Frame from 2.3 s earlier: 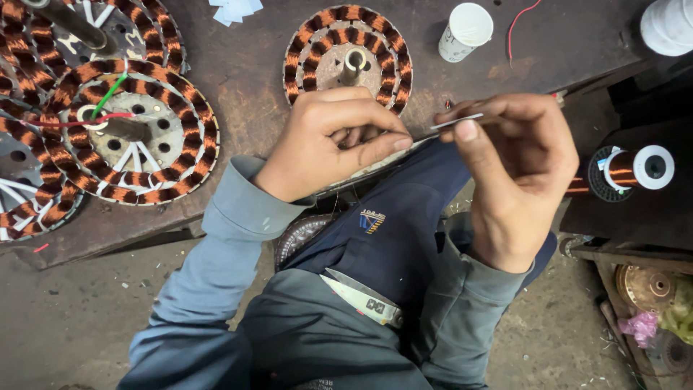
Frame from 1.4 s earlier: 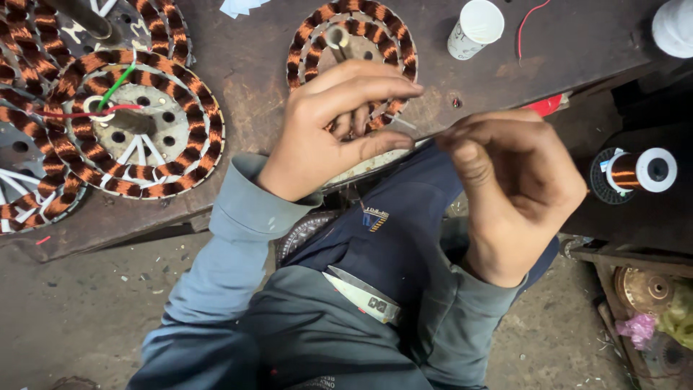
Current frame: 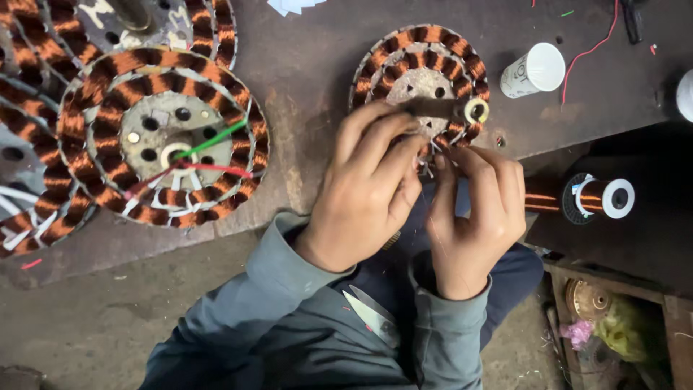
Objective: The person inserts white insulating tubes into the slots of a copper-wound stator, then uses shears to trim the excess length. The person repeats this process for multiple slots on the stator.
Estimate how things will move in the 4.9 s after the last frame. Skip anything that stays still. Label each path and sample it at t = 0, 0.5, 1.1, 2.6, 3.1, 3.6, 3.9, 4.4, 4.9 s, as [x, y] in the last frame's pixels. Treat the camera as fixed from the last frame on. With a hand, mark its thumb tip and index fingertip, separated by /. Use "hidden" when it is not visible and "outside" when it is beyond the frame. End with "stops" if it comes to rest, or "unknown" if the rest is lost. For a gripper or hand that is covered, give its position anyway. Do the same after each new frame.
white insulating tube: [436, 146] [431, 148] [437, 147] hidden [417, 164] stops
thin copper wire strand: hidden hidden hidden hidden hidden [420, 224] [447, 219] [459, 201] [447, 199]
left hand: [415, 163]/[420, 132] [410, 163]/[412, 121] [413, 162]/[419, 123] [399, 162]/[413, 149] [348, 196]/[351, 188] [401, 215]/[423, 207] [408, 219]/[422, 209] [403, 219]/[416, 204] [398, 221]/[404, 215]
right hand: [447, 158]/[455, 155] [440, 155]/[447, 154] [438, 150]/[445, 140] [422, 209]/[445, 167] [426, 198]/[440, 195] [423, 257]/[421, 254] [472, 235]/[470, 234] [528, 197]/[511, 192] [513, 208]/[508, 207]

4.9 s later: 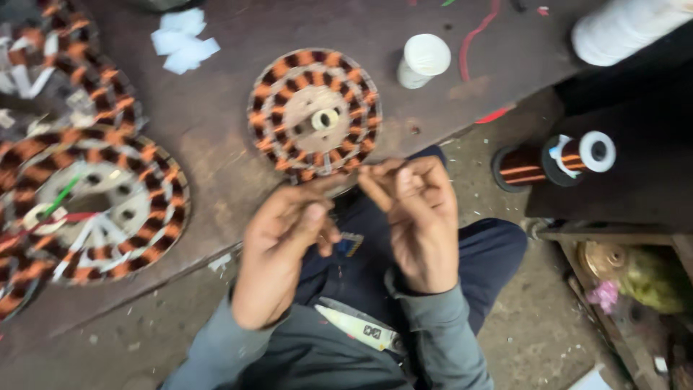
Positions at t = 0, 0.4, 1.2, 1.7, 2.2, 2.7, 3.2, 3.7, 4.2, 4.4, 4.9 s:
thin copper wire strand: [349, 183] [348, 196] [347, 222] [335, 211] [350, 209] [351, 211] [343, 236] [348, 227] [325, 196] [344, 187] [342, 185]
left hand: [313, 215]/[321, 209] [312, 217]/[314, 206] [353, 244]/[352, 227] [323, 221]/[323, 203] [321, 185]/[333, 165] [327, 188]/[347, 150] [219, 157]/[216, 142] [337, 202]/[350, 195] [331, 212]/[338, 205] [328, 209]/[336, 195] [352, 231]/[351, 214]
right hand: [406, 174]/[403, 175] [346, 224]/[348, 221] [350, 210]/[353, 203] [345, 219]/[344, 214] [357, 221]/[359, 219] [354, 228]/[359, 225] [357, 234]/[359, 232] [354, 248]/[358, 243] [334, 188]/[335, 191] [363, 186]/[357, 198] [350, 206]/[355, 200]

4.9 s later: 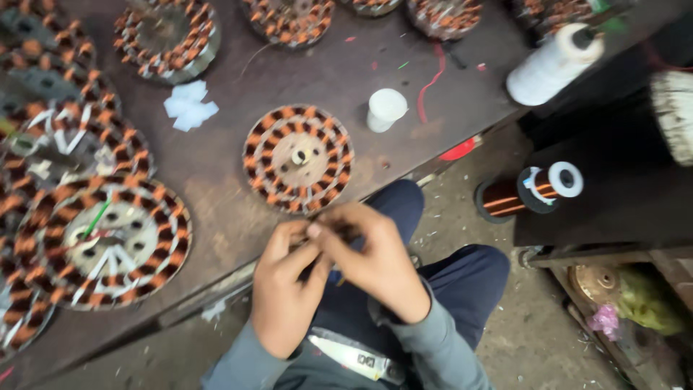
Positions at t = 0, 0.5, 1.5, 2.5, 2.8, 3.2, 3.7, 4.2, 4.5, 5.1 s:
thin copper wire strand: [314, 213] [309, 211] [310, 227] [315, 218] [321, 210] hidden hidden hidden hidden [326, 224]
left hand: [326, 253]/[323, 238] [296, 228]/[291, 217] [298, 224]/[298, 215] [325, 245]/[324, 230] [305, 229]/[301, 217] [324, 231]/[318, 218] [309, 221]/[304, 216] [318, 252]/[313, 233] [317, 240]/[318, 227] [308, 238]/[300, 224]
right hand: [321, 231]/[326, 225] [322, 200]/[328, 198] [325, 235]/[317, 239] [329, 220]/[325, 218] [339, 204]/[346, 208] [340, 219]/[332, 215] [358, 184]/[352, 193] [337, 217]/[332, 223] [339, 239]/[329, 243] [348, 225]/[339, 227]

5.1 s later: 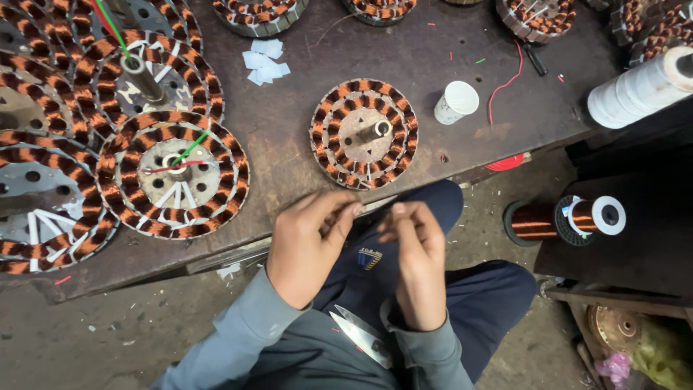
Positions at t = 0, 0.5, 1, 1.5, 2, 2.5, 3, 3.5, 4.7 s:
thin copper wire strand: [376, 206] [368, 209] [374, 211] [380, 196] [386, 180] [390, 181] [393, 181] hidden [397, 191]
left hand: [358, 214]/[353, 200] [364, 236]/[364, 221] [367, 238]/[369, 223] [380, 237]/[381, 225] [374, 190]/[376, 167] [371, 184]/[376, 171] [370, 191]/[378, 177] [375, 187]/[380, 177] [374, 192]/[375, 181]
right hand: [395, 212]/[385, 212] [386, 218]/[376, 216] [387, 224]/[377, 221] [386, 220]/[371, 223] [405, 184]/[402, 197] [425, 190]/[442, 165] [406, 187]/[413, 181] [395, 196]/[403, 192] [427, 378]/[434, 359]

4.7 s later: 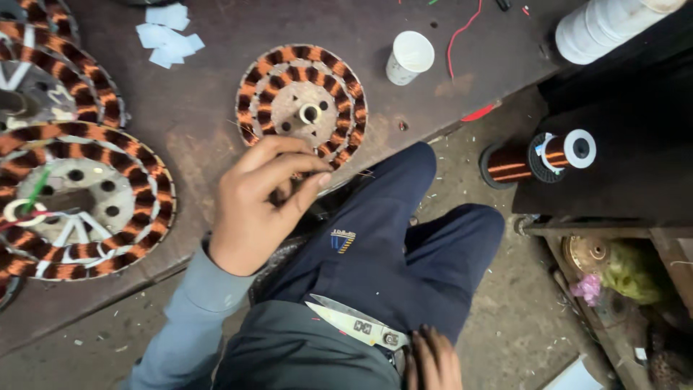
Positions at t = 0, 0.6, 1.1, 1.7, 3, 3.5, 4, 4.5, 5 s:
large metal shears: [374, 331] [389, 333] [397, 272] [384, 252] [399, 269] [370, 332] [288, 358] stops
thin copper wire strand: [349, 173] [338, 171] [336, 172] [328, 170] hidden hidden hidden [320, 217] hidden
left hand: [321, 178]/[320, 165] [318, 178]/[315, 164] [320, 182]/[317, 168] [319, 183]/[314, 167] [320, 182]/[315, 168] [291, 185]/[278, 163] [282, 237]/[267, 229] [276, 212]/[280, 182] [290, 202]/[288, 180]
right hand: [412, 344]/[417, 326] [447, 382]/[437, 359] [387, 330]/[411, 310] [370, 300]/[415, 294] [389, 311]/[418, 312] [420, 381]/[416, 346] [333, 254]/[325, 259] [329, 234]/[329, 230] [349, 247]/[353, 241]

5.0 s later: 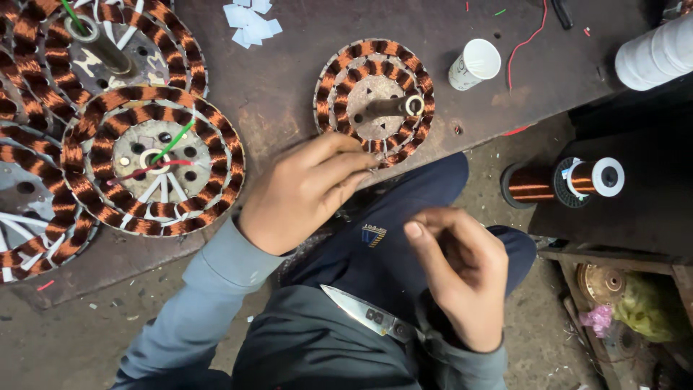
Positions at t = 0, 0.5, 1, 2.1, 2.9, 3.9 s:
left hand: [367, 179]/[372, 158] [379, 179]/[387, 161] [380, 175]/[385, 157] [372, 198]/[378, 173] [376, 188]/[384, 179] [378, 187]/[384, 178]
right hand: [412, 230]/[416, 226] [456, 230]/[465, 221] [394, 181]/[401, 181] [390, 207]/[400, 185] [379, 198]/[378, 197] [379, 190]/[383, 186]

